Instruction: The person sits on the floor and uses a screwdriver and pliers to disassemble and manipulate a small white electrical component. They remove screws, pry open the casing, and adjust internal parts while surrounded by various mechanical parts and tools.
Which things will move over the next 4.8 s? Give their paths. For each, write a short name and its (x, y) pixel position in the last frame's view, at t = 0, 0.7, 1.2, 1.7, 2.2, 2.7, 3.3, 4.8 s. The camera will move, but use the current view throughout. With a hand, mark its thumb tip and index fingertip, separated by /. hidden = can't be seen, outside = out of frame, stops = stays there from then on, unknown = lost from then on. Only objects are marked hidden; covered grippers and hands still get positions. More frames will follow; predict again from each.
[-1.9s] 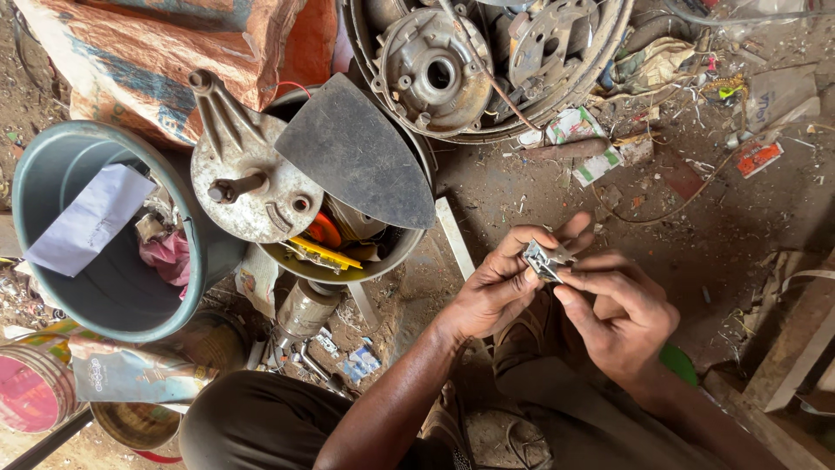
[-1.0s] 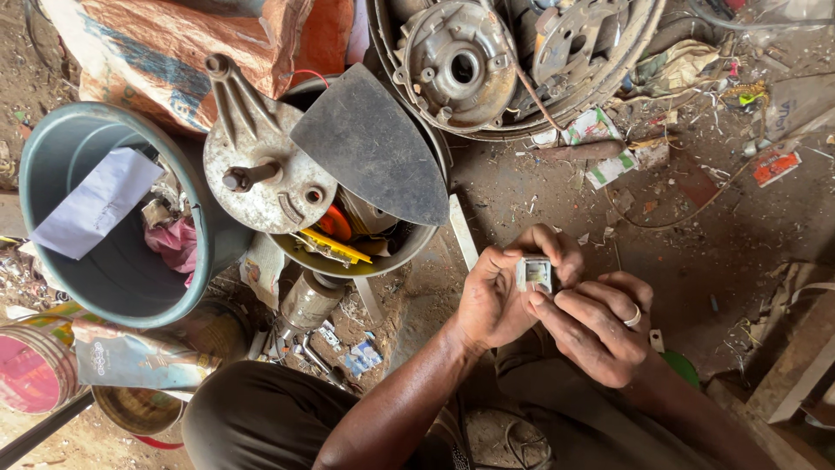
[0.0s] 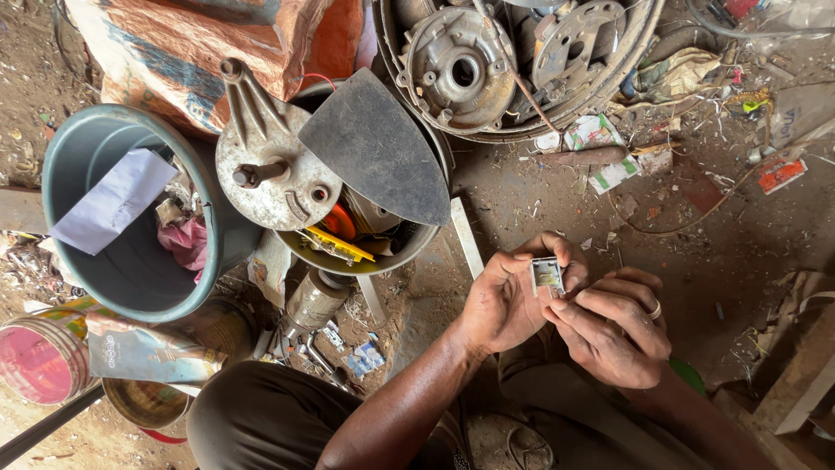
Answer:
small boxy electrical component: (547, 275) (562, 279) (585, 254) (584, 252) (585, 252) (578, 250) (573, 249) (599, 265)
left hand: (523, 256)/(558, 267) (536, 265)/(572, 273) (591, 297)/(598, 220) (586, 289)/(586, 213) (590, 289)/(589, 215) (586, 278)/(573, 232) (580, 277)/(578, 229) (312, 298)/(305, 280)
right hand: (540, 305)/(557, 297) (565, 293)/(572, 292) (592, 277)/(597, 262) (610, 277)/(609, 265) (607, 279)/(612, 267) (600, 282)/(600, 270) (597, 275)/(605, 264) (590, 266)/(583, 238)

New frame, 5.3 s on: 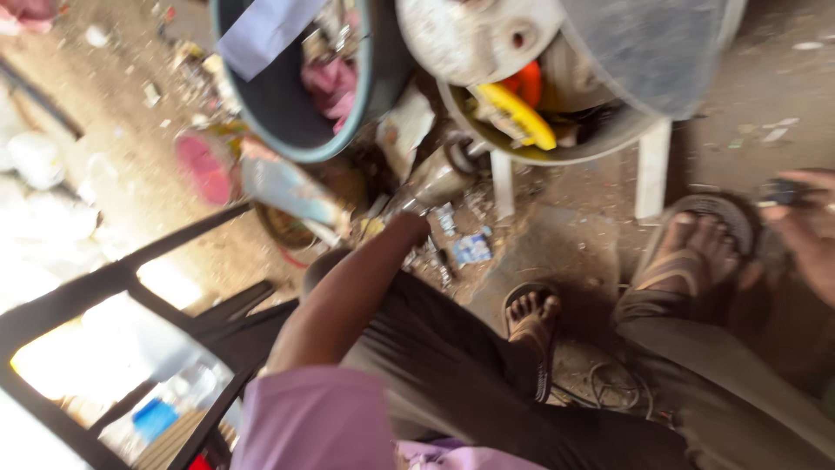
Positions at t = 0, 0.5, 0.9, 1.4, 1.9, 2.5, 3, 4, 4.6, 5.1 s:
small boxy electrical component: (787, 233) (754, 244) (748, 245) (757, 256) (735, 253) (728, 152) (727, 150) hidden (750, 132) (751, 139)
orange-handled pliers: hidden hidden hidden hidden hidden (735, 278) (762, 260) (770, 229) (767, 257) (790, 237)
left hand: (444, 187)/(439, 168) (708, 284)/(748, 216) (722, 276)/(751, 225) (720, 283)/(755, 229) (694, 269)/(729, 227) (666, 177)/(724, 146) (681, 162)/(726, 143) (692, 163)/(741, 140) (678, 181)/(737, 122) (716, 161)/(747, 112)

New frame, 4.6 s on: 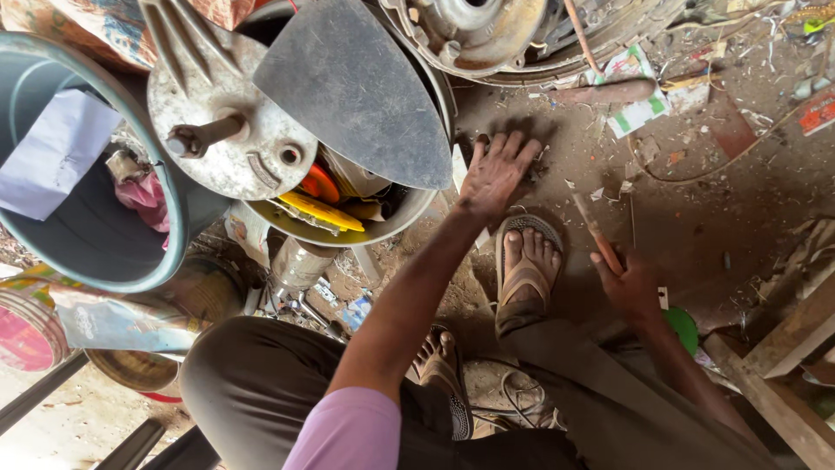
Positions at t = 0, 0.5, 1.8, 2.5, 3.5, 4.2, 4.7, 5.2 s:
small boxy electrical component: (539, 153) (540, 159) (569, 167) (559, 152) (576, 210) (560, 200) (545, 206) (521, 188)
orange-handled pliers: (599, 238) (599, 225) (615, 201) (592, 237) (635, 258) (620, 254) (633, 258) (627, 244)
left hand: (512, 199)/(533, 142) (531, 176)/(536, 134) (467, 191)/(463, 162) (562, 172)/(569, 142) (578, 230)/(611, 200) (581, 228)/(581, 173) (554, 200)/(575, 196) (508, 171)/(537, 184)
right hand: (594, 256)/(608, 249) (586, 239)/(588, 231) (598, 219)/(594, 236) (590, 255)/(609, 247) (629, 289)/(630, 254) (619, 285)/(623, 255) (625, 290)/(637, 277) (627, 272)/(635, 257)

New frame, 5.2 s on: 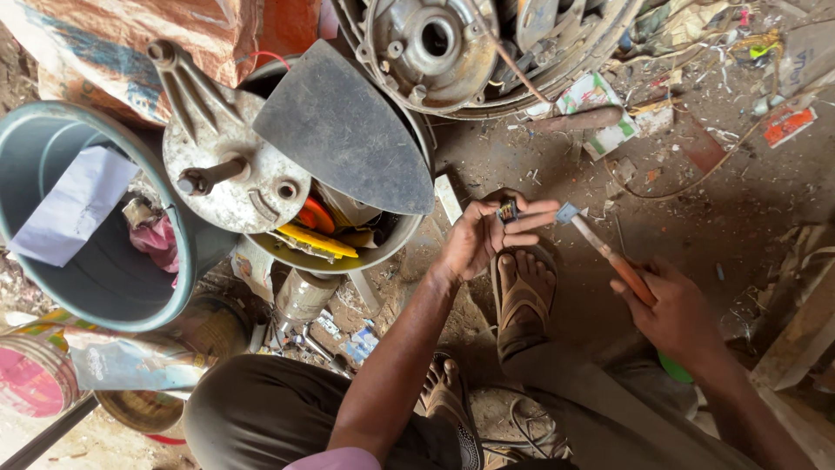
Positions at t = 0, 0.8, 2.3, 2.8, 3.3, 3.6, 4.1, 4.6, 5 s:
small boxy electrical component: (508, 211) (495, 201) (531, 215) (524, 222) (520, 221) (524, 215) (518, 226) (516, 220) (517, 218)
orange-handled pliers: (614, 260) (572, 269) (579, 275) stops
long thin screwdriver: (621, 240) (621, 240) (628, 257) (616, 262) (618, 265) (619, 264) (602, 261) (619, 264) (609, 265)
small dark plastic component cover: (566, 213) (524, 214) hidden hidden hidden hidden hidden hidden hidden
left hand: (494, 197)/(521, 207) (482, 188)/(508, 190) (520, 196)/(543, 216) (511, 203)/(525, 222) (504, 198)/(529, 209) (508, 199)/(530, 215) (501, 200)/(529, 227) (493, 197)/(528, 220) (498, 199)/(527, 220)
right hand: (619, 287)/(625, 272) (570, 300)/(576, 265) (675, 288)/(634, 254) (648, 288)/(619, 260) (646, 286)/(620, 258) (650, 303)/(619, 264) (627, 277)/(605, 253) (659, 294)/(623, 265) (655, 301)/(614, 268)

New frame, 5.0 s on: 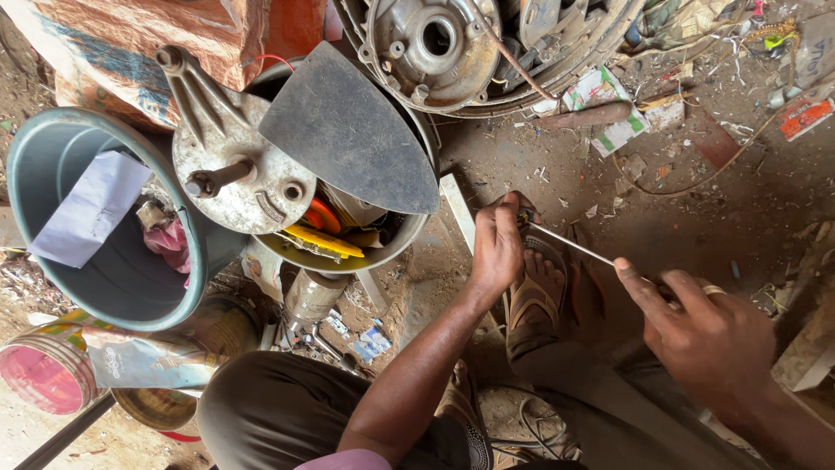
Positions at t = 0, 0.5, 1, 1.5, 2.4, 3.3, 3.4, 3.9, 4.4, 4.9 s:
small boxy electrical component: (523, 218) (528, 226) (530, 223) (524, 224) (524, 229) (540, 245) (539, 240) (534, 244) (523, 228) (509, 224)
long thin screwdriver: (614, 265) (609, 258) (617, 264) (603, 266) (627, 267) (615, 272) (610, 274) (598, 302) (561, 313) (576, 299)
left hand: (504, 199)/(533, 220) (514, 201)/(543, 229) (520, 195)/(551, 215) (505, 191)/(540, 227) (499, 195)/(540, 231) (527, 204)/(551, 247) (521, 204)/(547, 242) (517, 212)/(546, 246) (489, 196)/(543, 231) (489, 200)/(520, 211)
right hand: (663, 302)/(622, 268) (634, 276)/(612, 249) (637, 277)/(618, 252) (621, 282)/(608, 259) (654, 284)/(636, 259) (635, 282)/(619, 265) (626, 287)/(615, 269) (610, 312)/(598, 320) (571, 310)/(574, 342) (592, 310)/(589, 322)

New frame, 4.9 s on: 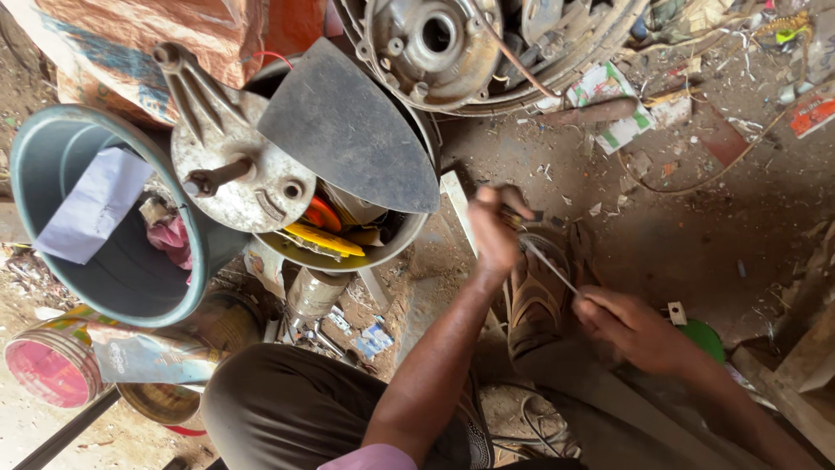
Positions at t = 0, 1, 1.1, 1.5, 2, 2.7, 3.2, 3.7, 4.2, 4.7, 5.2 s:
small boxy electrical component: (510, 218) (521, 224) (525, 228) (527, 238) (530, 232) (532, 234) (523, 231) (549, 223) (546, 225) (544, 223) hidden
orange-handled pliers: (583, 261) (625, 257) (655, 253) (688, 231) (616, 256) (625, 237) (608, 242) (631, 248) (626, 252) (604, 254) (592, 271)
long thin screwdriver: (578, 294) (667, 225) stops
left hand: (490, 194)/(521, 205) (495, 181)/(533, 227) (499, 183)/(538, 233) (499, 189)/(540, 242) (506, 204)/(535, 236) (522, 206)/(521, 194) (506, 190)/(525, 225) (541, 226)/(561, 210) (562, 242)/(570, 211) (567, 245)/(553, 208) (548, 222)/(533, 234)
right hand: (594, 304)/(591, 316) (623, 311)/(625, 279) (622, 311)/(619, 262) (637, 290)/(625, 263) (666, 249)/(669, 236) (655, 258)/(663, 225) (642, 267)/(638, 244) (631, 280)/(617, 249) (617, 285)/(610, 257) (607, 288)/(644, 306) (580, 299)/(600, 307)

